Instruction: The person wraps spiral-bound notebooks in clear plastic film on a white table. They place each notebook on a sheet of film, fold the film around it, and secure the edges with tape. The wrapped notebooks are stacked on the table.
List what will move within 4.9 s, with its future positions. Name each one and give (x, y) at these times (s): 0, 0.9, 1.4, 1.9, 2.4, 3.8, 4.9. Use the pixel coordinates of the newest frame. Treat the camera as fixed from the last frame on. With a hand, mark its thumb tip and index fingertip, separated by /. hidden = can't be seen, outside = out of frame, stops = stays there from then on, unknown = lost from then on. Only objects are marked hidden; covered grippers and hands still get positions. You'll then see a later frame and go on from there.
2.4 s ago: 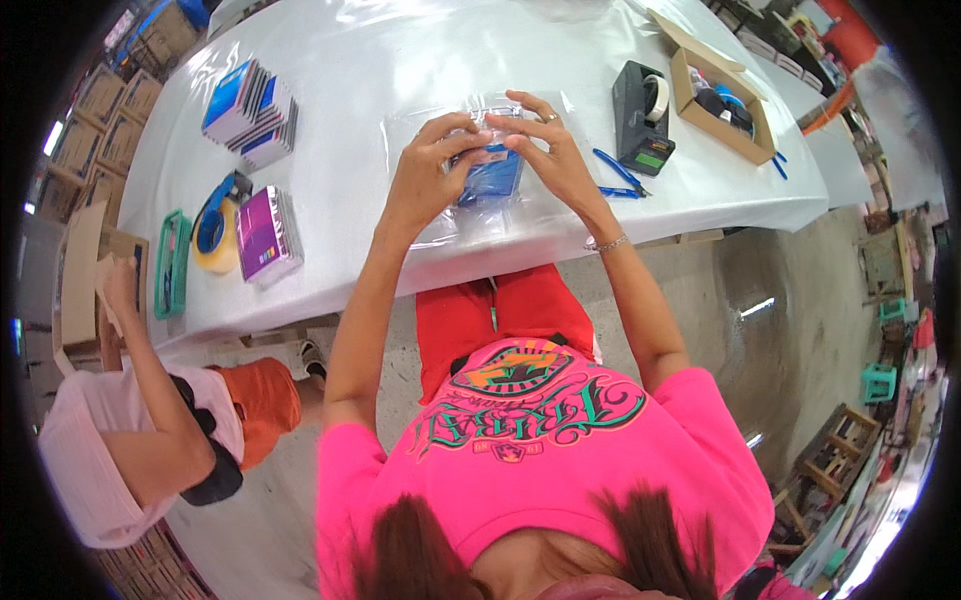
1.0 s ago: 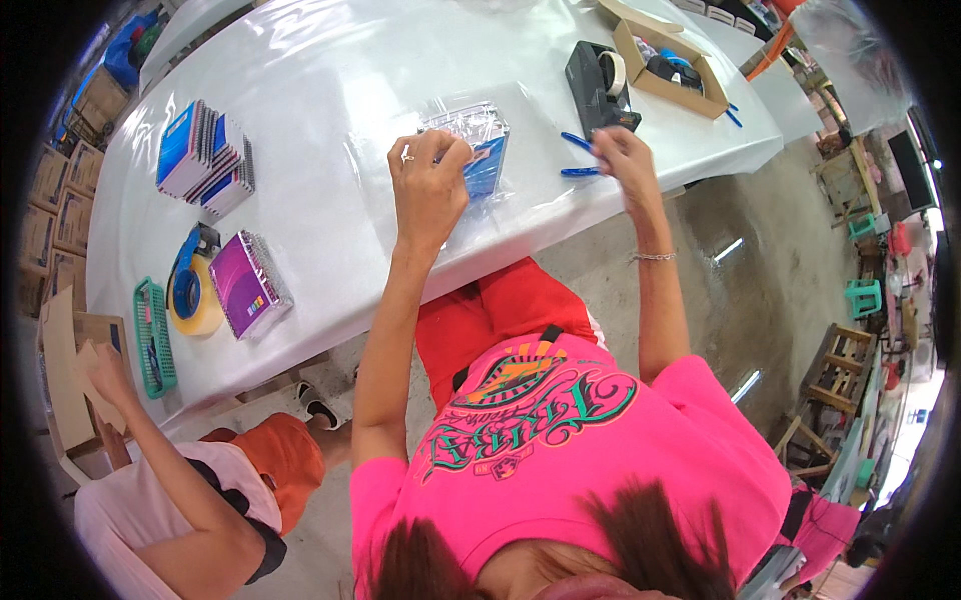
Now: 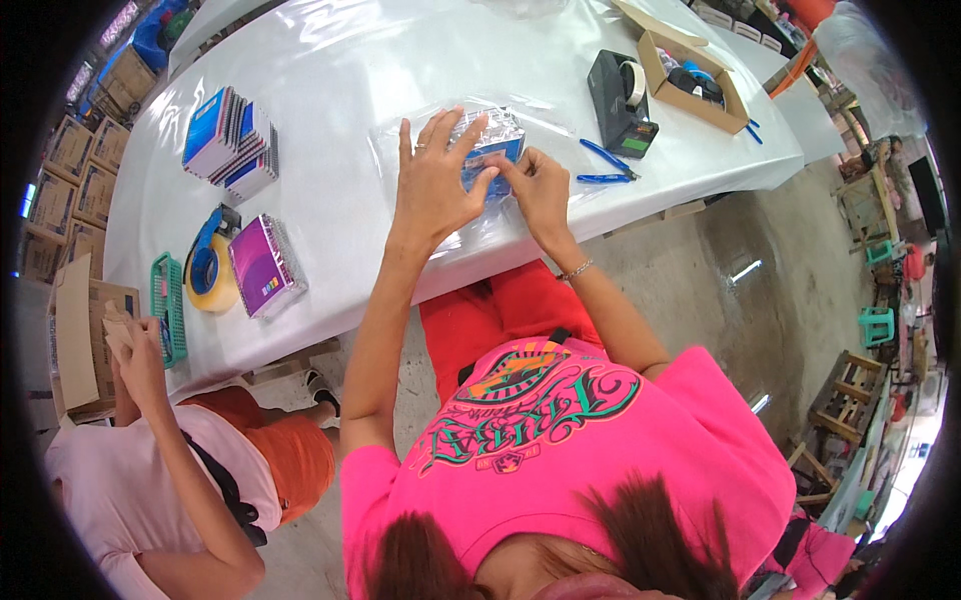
plastic-wrapped notebook bundle: (490, 154) (472, 150) (474, 156) (473, 161) (479, 164) (471, 167) (471, 163)
left hand: (489, 169)/(484, 113) (477, 162)/(426, 118) (467, 165)/(454, 114) (458, 145)/(443, 119) (475, 150)/(461, 132) (462, 155)/(454, 137) (454, 126)/(451, 113)
right hand: (494, 160)/(515, 181) (487, 173)/(487, 103) (505, 158)/(484, 100) (513, 122)/(487, 106) (478, 131)/(482, 124) (485, 167)/(485, 125) (482, 118)/(462, 112)

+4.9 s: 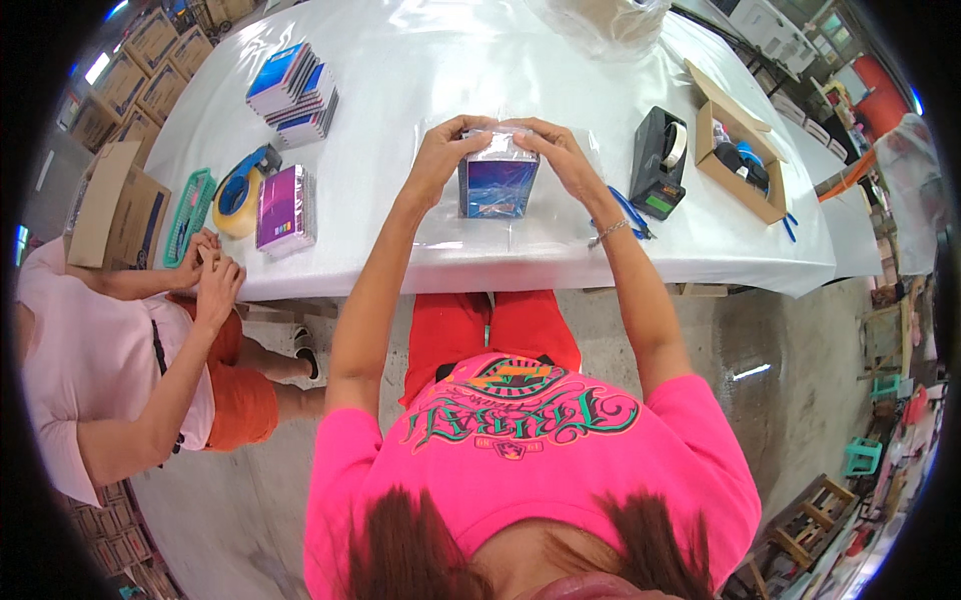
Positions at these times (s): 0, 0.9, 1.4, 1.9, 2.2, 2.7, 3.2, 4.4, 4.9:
plastic-wrapped notebook bundle: (497, 177) (498, 181) (508, 174) (506, 175) (509, 175) (505, 178) (507, 172) (269, 192) (268, 195)
left hand: (491, 138)/(494, 127) (495, 181)/(503, 156) (494, 172)/(501, 160) (495, 169)/(499, 159) (498, 171)/(497, 163) (499, 173)/(498, 168) (499, 189)/(508, 151) (282, 243)/(268, 211) (264, 76)/(266, 110)
right hand: (518, 139)/(504, 129) (512, 177)/(513, 154) (683, 173)/(676, 183) (679, 203)/(672, 211) (629, 192)/(626, 203) (511, 158)/(522, 180) (506, 167)/(520, 191) (314, 58)/(329, 51) (306, 46)/(328, 59)

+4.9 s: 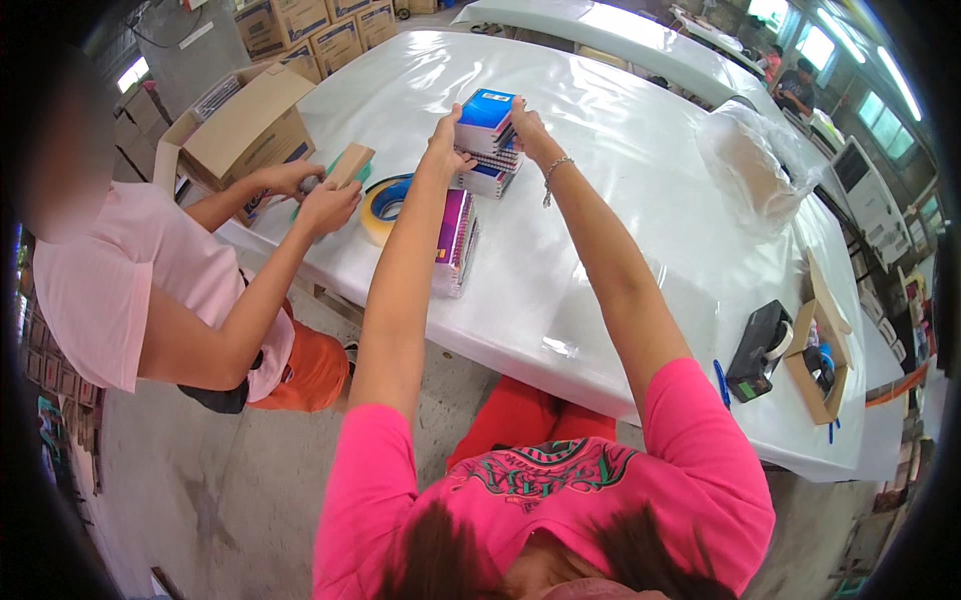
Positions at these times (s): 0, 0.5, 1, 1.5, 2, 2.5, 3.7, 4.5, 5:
stack of blue spiral notebooks: (485, 120) (511, 125) (648, 295) (646, 315) (644, 313) (639, 311) (646, 316) stops
left hand: (466, 103)/(446, 133) (503, 125)/(488, 128) (644, 302)/(627, 256) (636, 325)/(624, 279) (645, 304)/(630, 305) (641, 300)/(617, 298) (689, 373)/(685, 368) (699, 369)/(690, 359) (689, 377)/(676, 361)
right hand: (510, 95)/(519, 116) (528, 115)/(517, 129) (652, 323)/(670, 277) (647, 340)/(668, 300) (653, 317)/(642, 317) (647, 316)/(643, 320) (704, 401)/(707, 387) (689, 386)/(700, 375) (700, 378)/(708, 372)

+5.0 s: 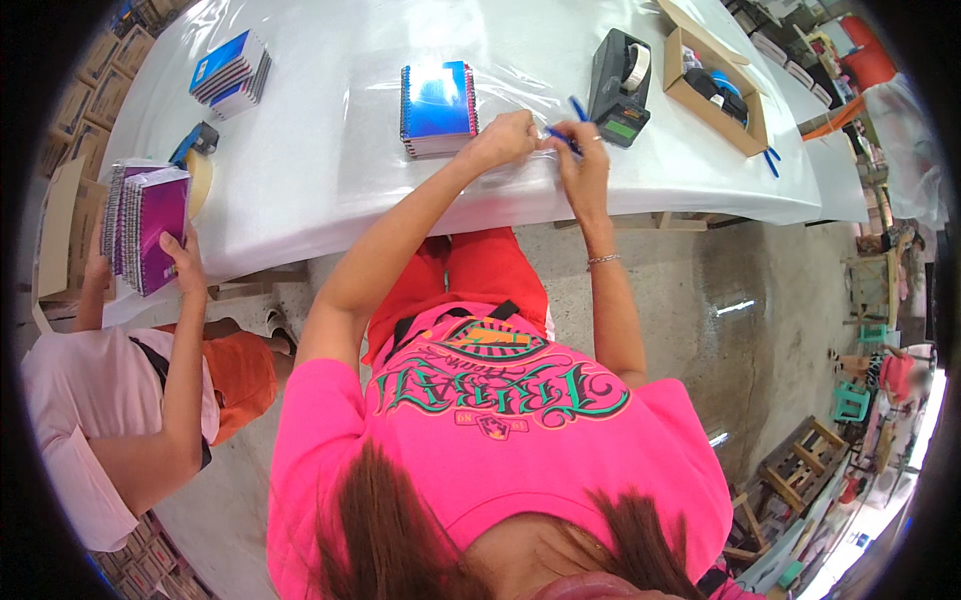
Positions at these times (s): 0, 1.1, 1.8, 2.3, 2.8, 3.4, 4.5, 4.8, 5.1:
left hand: (546, 147)/(524, 139) (398, 141)/(392, 133) (382, 108)/(367, 106) (373, 102)/(370, 100) (397, 77)/(387, 89) (431, 88)/(419, 92) (444, 136)/(439, 84) (446, 134)/(439, 85) (444, 125)/(435, 77)
right hand: (554, 141)/(561, 132) (527, 117)/(552, 87) (530, 90)/(536, 74) (511, 86)/(512, 86) (490, 75)/(494, 82) (444, 93)/(451, 97) (446, 88)/(452, 95) (463, 94)/(458, 101) (456, 117)/(443, 86)

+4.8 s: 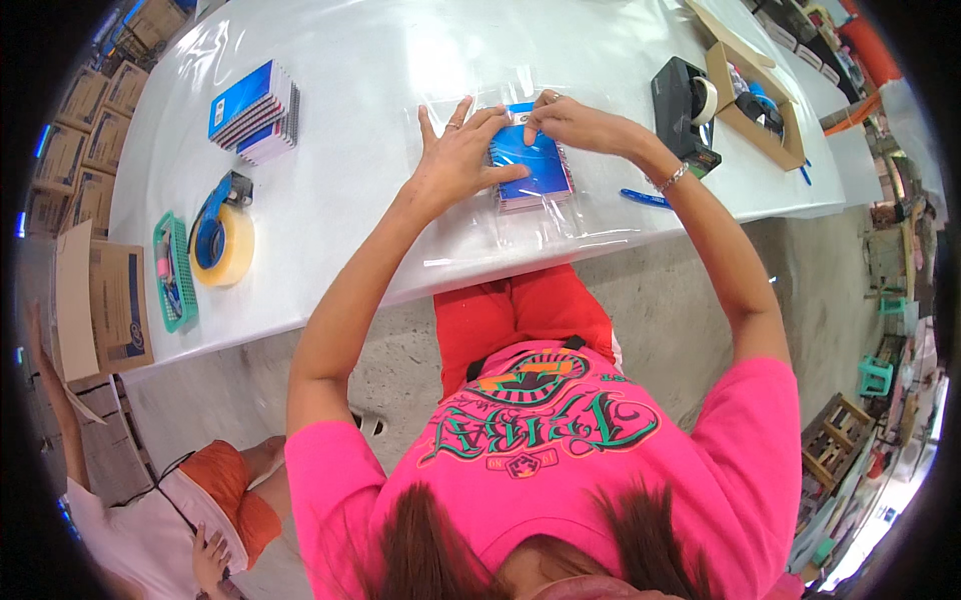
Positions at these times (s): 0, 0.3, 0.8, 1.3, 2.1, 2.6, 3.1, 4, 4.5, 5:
left hand: (525, 179)/(507, 121) (525, 171)/(504, 113) (508, 160)/(495, 128) (510, 159)/(492, 127) (511, 159)/(493, 128) (515, 152)/(485, 116) (508, 125)/(481, 123) (537, 112)/(529, 92) (533, 158)/(525, 130) (527, 132)/(526, 116)
right hand: (538, 134)/(529, 139) (532, 159)/(512, 123) (651, 103)/(671, 88) (704, 127)/(701, 134) (577, 131)/(581, 138) (503, 143)/(534, 132) (539, 133)/(556, 107) (569, 171)/(607, 96) (558, 160)/(562, 129) (557, 131)/(561, 114)

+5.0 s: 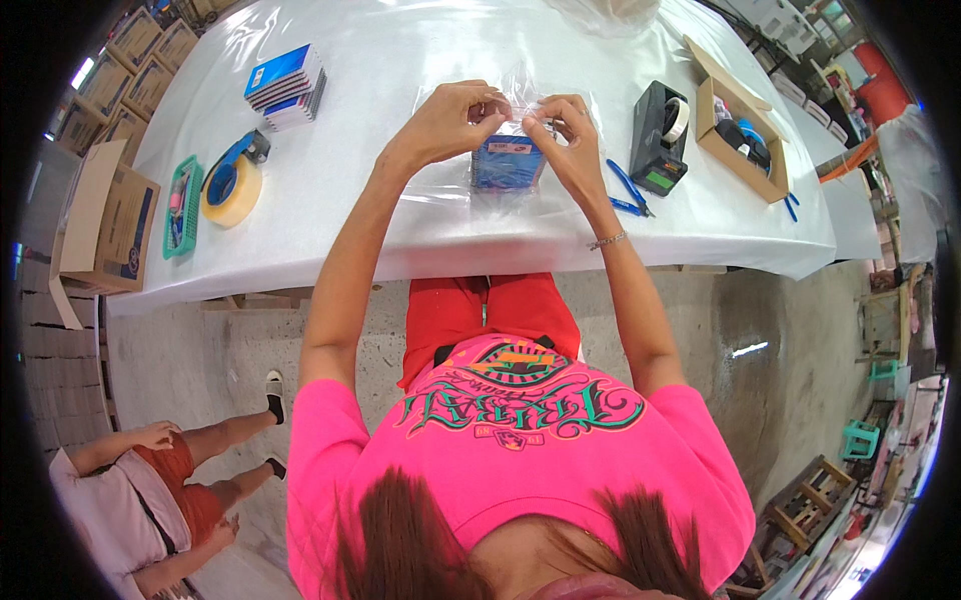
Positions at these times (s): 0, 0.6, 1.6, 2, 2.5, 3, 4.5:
left hand: (500, 123)/(502, 111) (499, 115)/(507, 101) (512, 141)/(523, 136) (508, 145)/(511, 141) (509, 149)/(514, 148) (504, 150)/(511, 149) (476, 152)/(474, 97)
right hand: (527, 126)/(534, 114) (530, 123)/(519, 103) (699, 156)/(700, 159) (687, 152)/(685, 161) (671, 200)/(667, 206) (528, 140)/(530, 159) (517, 176)/(530, 102)

